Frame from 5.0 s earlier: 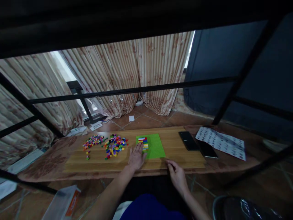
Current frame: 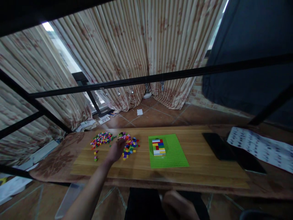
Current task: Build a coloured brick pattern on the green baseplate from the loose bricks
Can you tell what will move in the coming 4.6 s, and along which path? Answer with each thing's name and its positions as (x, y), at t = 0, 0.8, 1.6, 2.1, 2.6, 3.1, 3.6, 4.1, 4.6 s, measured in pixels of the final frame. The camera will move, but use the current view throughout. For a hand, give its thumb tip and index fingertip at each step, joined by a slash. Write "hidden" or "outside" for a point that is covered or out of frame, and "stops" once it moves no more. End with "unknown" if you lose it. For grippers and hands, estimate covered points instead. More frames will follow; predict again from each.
yellow brick: hidden (164, 161) (160, 137) (162, 139) stops
left hand: (126, 144)/(128, 144) (163, 158)/(164, 162) (150, 141)/(153, 139) (158, 147)/(154, 139) stops
right hand: (166, 201)/(163, 206) (166, 163)/(161, 161) (163, 137)/(161, 137) (164, 140)/(163, 138) (164, 142)/(164, 139) (164, 140)/(163, 140) (163, 140)/(163, 140) stops

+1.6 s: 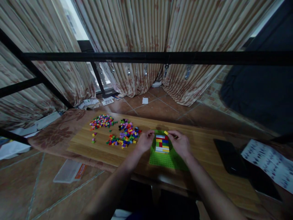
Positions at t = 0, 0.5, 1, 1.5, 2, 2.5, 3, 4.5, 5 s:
yellow brick: (166, 133) (168, 136) (169, 137) (168, 138) stops
left hand: (153, 135)/(157, 133) (161, 143)/(157, 134) (161, 143)/(157, 134) (162, 144)/(158, 135) (161, 144)/(158, 135) (162, 144)/(158, 135) (161, 144)/(158, 134) (123, 150)/(126, 147) (120, 132)/(123, 128)

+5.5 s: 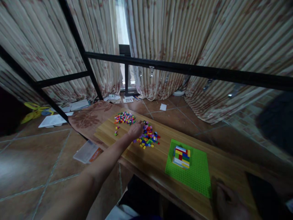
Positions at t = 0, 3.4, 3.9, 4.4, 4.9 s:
left hand: (143, 129)/(145, 128) (153, 138)/(155, 138) (181, 143)/(184, 146) (181, 145)/(184, 146) (186, 148)/(185, 148)

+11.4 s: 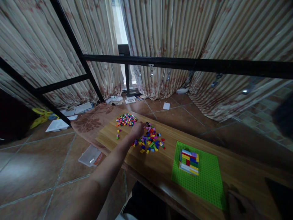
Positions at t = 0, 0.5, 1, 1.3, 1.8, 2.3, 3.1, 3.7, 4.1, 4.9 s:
orange brick: hidden hidden hidden (159, 132) (185, 147) (189, 148) (190, 150) (191, 151) (192, 153) (191, 154)
left hand: (143, 128)/(147, 127) (151, 131)/(151, 131) (153, 131)/(152, 131) (160, 134)/(160, 133) (185, 149)/(187, 152) (188, 151)/(193, 147) (187, 152)/(192, 148) (189, 153)/(193, 153) stops

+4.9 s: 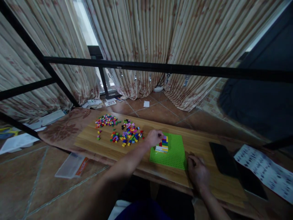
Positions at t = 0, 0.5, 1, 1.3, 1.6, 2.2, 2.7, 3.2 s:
left hand: (163, 137)/(165, 138) (145, 145)/(148, 142) (109, 148)/(113, 144) (107, 142)/(110, 140) (104, 144)/(103, 137) (105, 138)/(106, 131) (112, 144)/(117, 136) (111, 142)/(113, 135)
right hand: (190, 159)/(188, 157) (190, 160)/(189, 158) (191, 158)/(191, 155) (149, 154)/(147, 151) (124, 155)/(120, 153) (125, 145)/(122, 143) (120, 141)/(118, 139) (128, 143)/(129, 138)

